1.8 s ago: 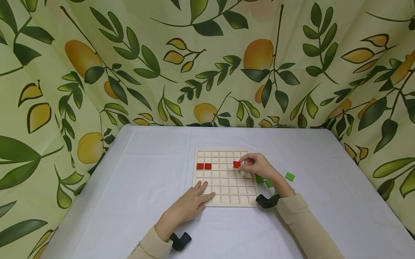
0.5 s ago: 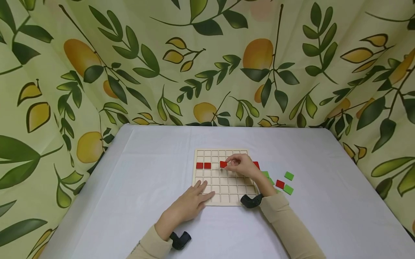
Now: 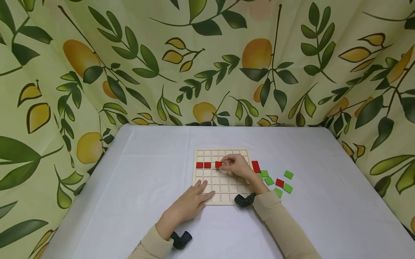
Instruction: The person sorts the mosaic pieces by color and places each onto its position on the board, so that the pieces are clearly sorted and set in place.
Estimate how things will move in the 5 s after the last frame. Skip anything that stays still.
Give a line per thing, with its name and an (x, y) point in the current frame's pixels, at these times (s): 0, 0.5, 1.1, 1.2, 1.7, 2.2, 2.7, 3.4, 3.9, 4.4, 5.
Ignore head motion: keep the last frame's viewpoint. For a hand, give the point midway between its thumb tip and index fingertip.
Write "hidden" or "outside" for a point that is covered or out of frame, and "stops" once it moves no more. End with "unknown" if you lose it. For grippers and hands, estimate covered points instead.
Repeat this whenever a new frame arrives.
right hand: (223, 167) (219, 166) (219, 166) (219, 166) (219, 166) (222, 165) (227, 166) (234, 172) (241, 175) (251, 178) (262, 180)

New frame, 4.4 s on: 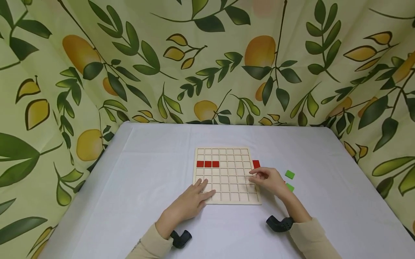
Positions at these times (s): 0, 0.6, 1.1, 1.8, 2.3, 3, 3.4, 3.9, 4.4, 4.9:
red square tile: (281, 183) (281, 183) (281, 183) (281, 183) (281, 182) (280, 180) (279, 180) (278, 179) (275, 176) (269, 173)
right hand: (252, 178) (264, 180) (273, 180) (281, 183) (285, 187) (286, 184) (286, 184) (285, 182) (281, 180) (274, 175)

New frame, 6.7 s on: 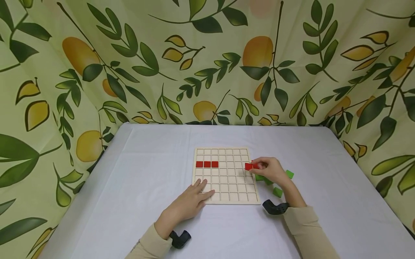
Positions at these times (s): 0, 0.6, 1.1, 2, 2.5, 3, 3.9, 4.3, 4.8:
red square tile: (249, 167) (243, 165) (239, 164) (234, 162) (232, 162) (229, 161) (224, 162) stops
right hand: (254, 169) (248, 168) (244, 167) (239, 165) (236, 164) (233, 163) (227, 163) stops

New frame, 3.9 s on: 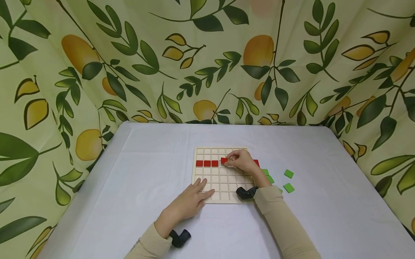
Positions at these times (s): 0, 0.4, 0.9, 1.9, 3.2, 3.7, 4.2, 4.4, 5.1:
right hand: (228, 163) (226, 164) (226, 165) (227, 164) (240, 161) (247, 160) (251, 160) (252, 160) (257, 161)

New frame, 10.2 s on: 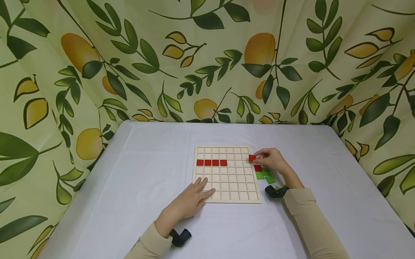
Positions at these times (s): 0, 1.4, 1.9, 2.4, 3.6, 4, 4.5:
red square tile: (252, 158) (242, 159) (239, 160) (236, 160) (232, 161) stops
right hand: (257, 160) (247, 161) (243, 162) (240, 162) (236, 163) stops

